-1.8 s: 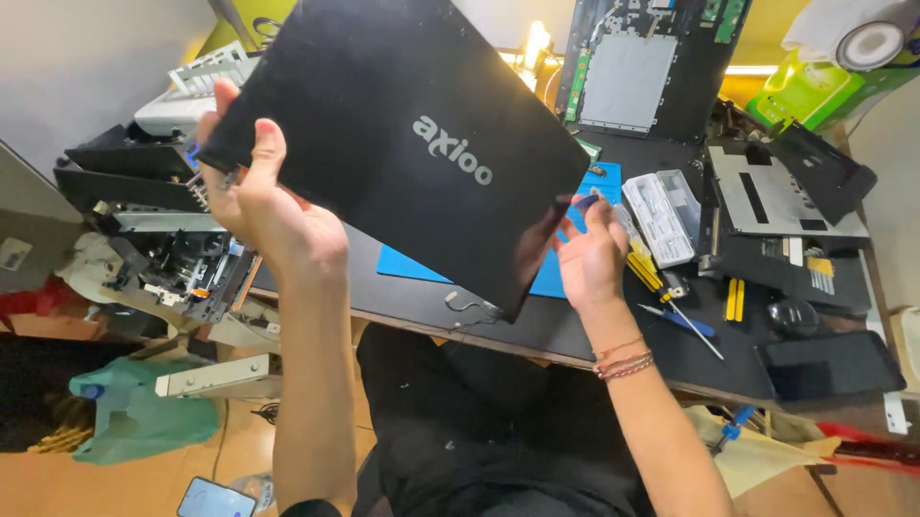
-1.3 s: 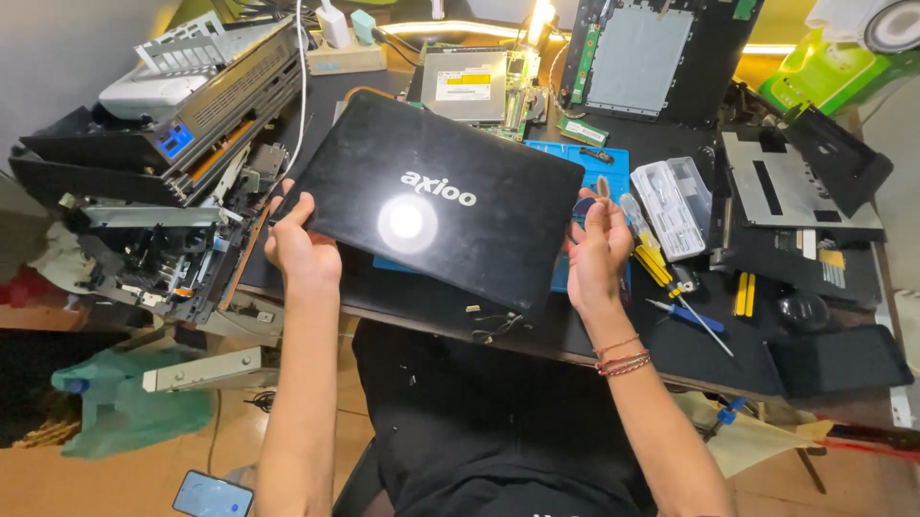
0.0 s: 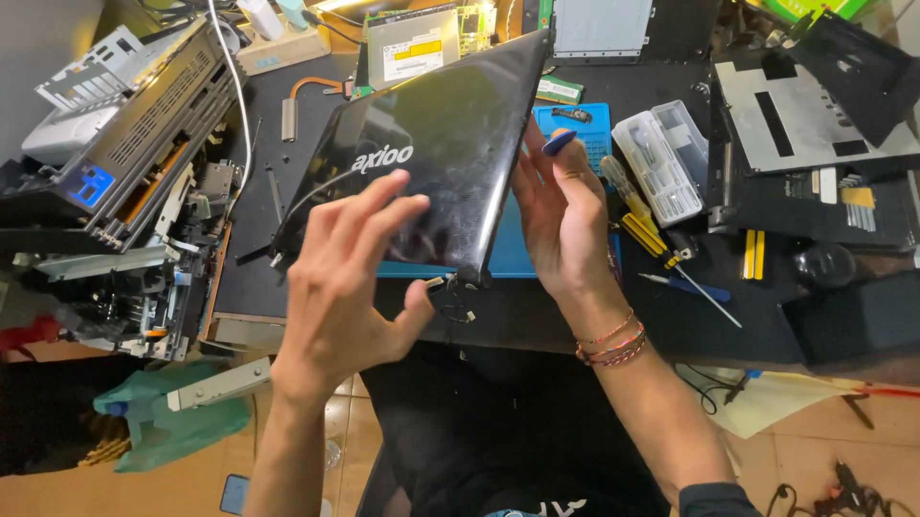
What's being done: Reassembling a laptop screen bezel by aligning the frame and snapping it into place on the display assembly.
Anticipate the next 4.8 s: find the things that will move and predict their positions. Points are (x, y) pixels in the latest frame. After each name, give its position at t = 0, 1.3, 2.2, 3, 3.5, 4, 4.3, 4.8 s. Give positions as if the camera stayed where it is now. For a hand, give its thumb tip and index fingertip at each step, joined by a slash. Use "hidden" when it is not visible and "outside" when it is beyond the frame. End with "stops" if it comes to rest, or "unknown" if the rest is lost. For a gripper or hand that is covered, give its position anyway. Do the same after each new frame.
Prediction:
blue plastic pry pick: (559, 142) (490, 200) hidden hidden hidden hidden (532, 159) (532, 157)
left hand: (419, 279)/(420, 203) (459, 231)/(422, 186) (436, 259)/(424, 191) (498, 268)/(419, 212) (495, 255)/(426, 223) (508, 268)/(446, 238) stops
right hand: (554, 149)/(558, 171) (494, 184)/(473, 174) (484, 197)/(458, 203) (485, 192)/(502, 222) (494, 181)/(496, 209) (523, 120)/(505, 111) (523, 122)/(505, 117) (534, 116)/(507, 111)

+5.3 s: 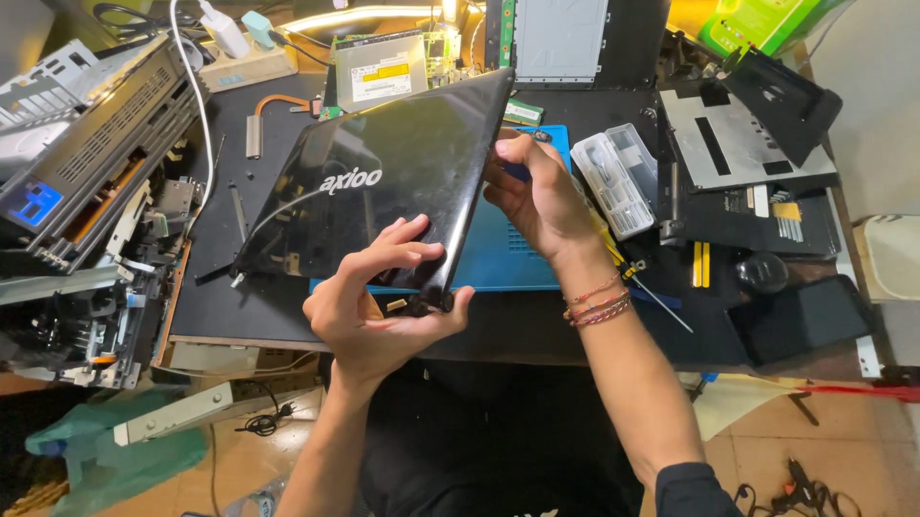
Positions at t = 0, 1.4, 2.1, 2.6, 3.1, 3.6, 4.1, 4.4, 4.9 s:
black Axioo laptop display assembly: (382, 191) (380, 194) (379, 199) (379, 200) (385, 200) (377, 202) (363, 204) (362, 210) (372, 209)
blue plastic pry pick: (509, 167) (531, 152) (529, 163) (526, 166) (527, 179) (521, 209) (504, 293) (507, 295) (516, 234)
left hand: (471, 277)/(414, 256) (480, 287)/(433, 275) (484, 290)/(443, 281) (485, 286)/(450, 284) (497, 285)/(467, 298) (497, 282)/(468, 307) (495, 282)/(467, 302) (503, 295)/(470, 309) (504, 289)/(479, 309)
right hand: (499, 149)/(488, 145) (529, 162)/(545, 143) (528, 163)/(535, 162) (523, 160)/(535, 166) (527, 171)/(540, 178) (518, 200)/(522, 202) (497, 287)/(501, 285) (501, 289)/(500, 289) (516, 226)/(515, 220)

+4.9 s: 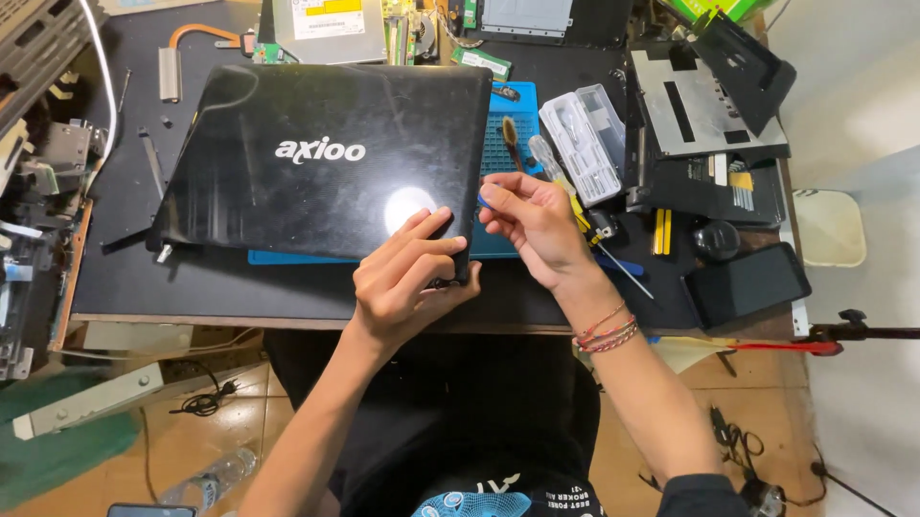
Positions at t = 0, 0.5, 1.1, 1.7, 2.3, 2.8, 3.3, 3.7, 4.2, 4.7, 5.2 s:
black Axioo laptop display assembly: (326, 162) (336, 157) (318, 162) (321, 156) (315, 153) (309, 151) (306, 150) (303, 149) stops
blue plastic pry pick: (484, 198) (486, 200) (487, 199) (492, 214) (491, 214) (493, 178) (494, 159) (494, 151) (495, 157) (498, 137) (506, 116)
left hand: (476, 256)/(450, 279) (485, 264)/(466, 243) (498, 105)/(466, 70) (495, 101)/(483, 72) (495, 98)/(484, 69) (494, 97)/(480, 66) (490, 71)/(483, 67) (486, 69)/(482, 67) (483, 70)/(484, 68) stops
right hand: (486, 189)/(483, 183) (491, 186)/(491, 180) (493, 183)/(494, 182) (491, 208)/(503, 210) (484, 209)/(497, 203) (487, 172)/(499, 167) (491, 153)/(503, 145) (496, 134)/(501, 135) (500, 150)/(499, 147) (501, 125)/(501, 123) (502, 111)/(505, 111)

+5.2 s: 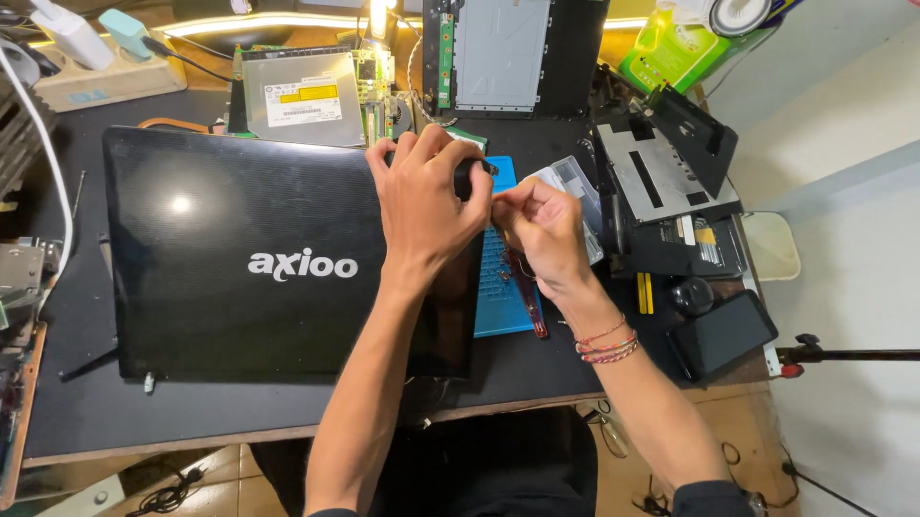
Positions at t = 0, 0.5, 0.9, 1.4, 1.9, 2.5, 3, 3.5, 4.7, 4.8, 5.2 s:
blue plastic pry pick: (496, 205) (493, 182) (493, 181) (490, 166) (493, 181) (492, 184) (491, 177) (489, 182) (494, 197) (495, 195) (499, 188)
right hand: (492, 200)/(495, 201) (492, 175)/(494, 175) (495, 177)/(498, 183) (494, 155)/(498, 160) (499, 176)/(499, 179) (493, 179)/(498, 180) (495, 171)/(502, 177) (494, 177)/(499, 179) (498, 190)/(499, 190) (499, 186)/(500, 188) (498, 183)/(503, 183)

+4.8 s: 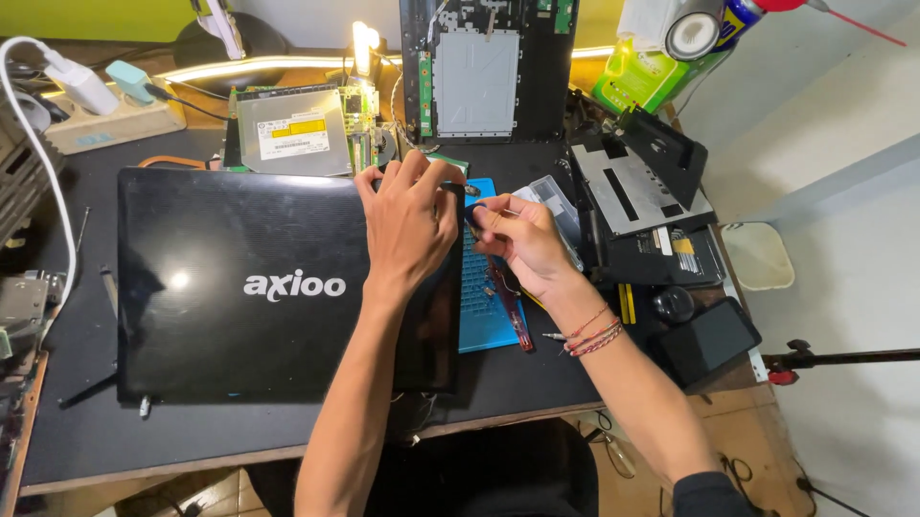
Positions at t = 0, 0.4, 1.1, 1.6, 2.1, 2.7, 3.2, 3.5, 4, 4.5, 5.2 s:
blue plastic pry pick: (474, 215) (476, 209) (471, 203) (477, 201) (469, 252) (468, 318) (464, 373) (463, 371) (466, 379) (461, 374) (461, 385)
left hand: (438, 195)/(461, 188) (441, 194)/(462, 187) (442, 195)/(459, 186) (446, 196)/(460, 191) (470, 214)/(458, 192) (468, 205)/(455, 191) (465, 206)/(452, 192) stops
right hand: (478, 207)/(479, 209) (474, 204)/(480, 204) (473, 198)/(473, 203) (474, 199)/(481, 197) (469, 252)/(474, 249) (464, 318)/(475, 319) (461, 370)/(470, 374) (463, 371)/(470, 376) (461, 376)/(471, 377) (457, 379)/(470, 384) (454, 369)/(476, 400)

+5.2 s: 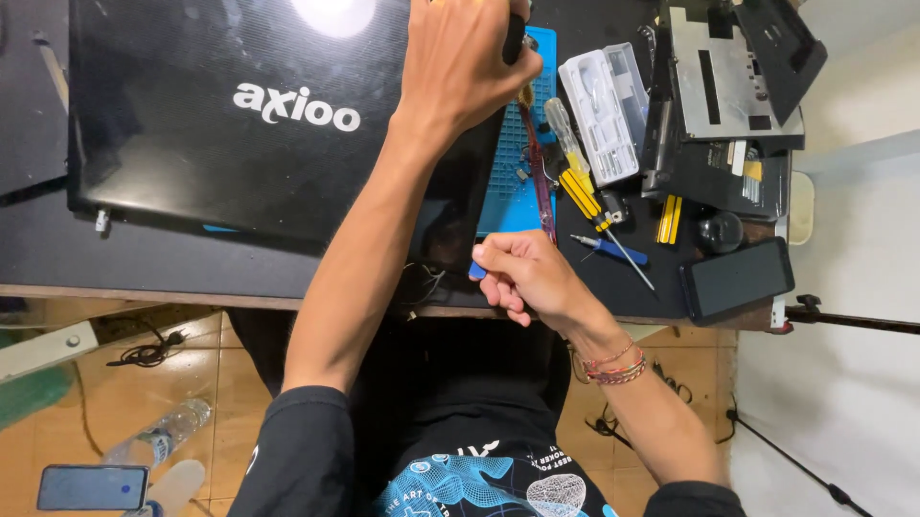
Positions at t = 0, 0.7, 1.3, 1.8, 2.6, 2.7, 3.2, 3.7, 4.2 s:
black Axioo laptop display assembly: (290, 103) (286, 103) (287, 100) (287, 100) (285, 103) (282, 110) (245, 186) (229, 275) (378, 59)
blue plastic pry pick: (477, 269) (478, 267) (487, 248) (498, 225) hidden hidden hidden hidden (516, 191)
left hand: (518, 45)/(505, 22) (517, 41)/(512, 10) (523, 46)/(518, 6) (530, 46)/(518, 6) (531, 44)/(539, 5) (536, 45)/(546, 8) (593, 157)/(624, 140) (806, 417)/(748, 427) (622, 500)/(583, 446)
right hand: (472, 250)/(490, 287) (473, 254)/(487, 288) (493, 257)/(493, 268) (497, 232)/(500, 251) (457, 173)/(454, 158) (469, 164)/(460, 156) (521, 167)/(474, 159) (596, 301)/(554, 209) (518, 277)/(467, 261)

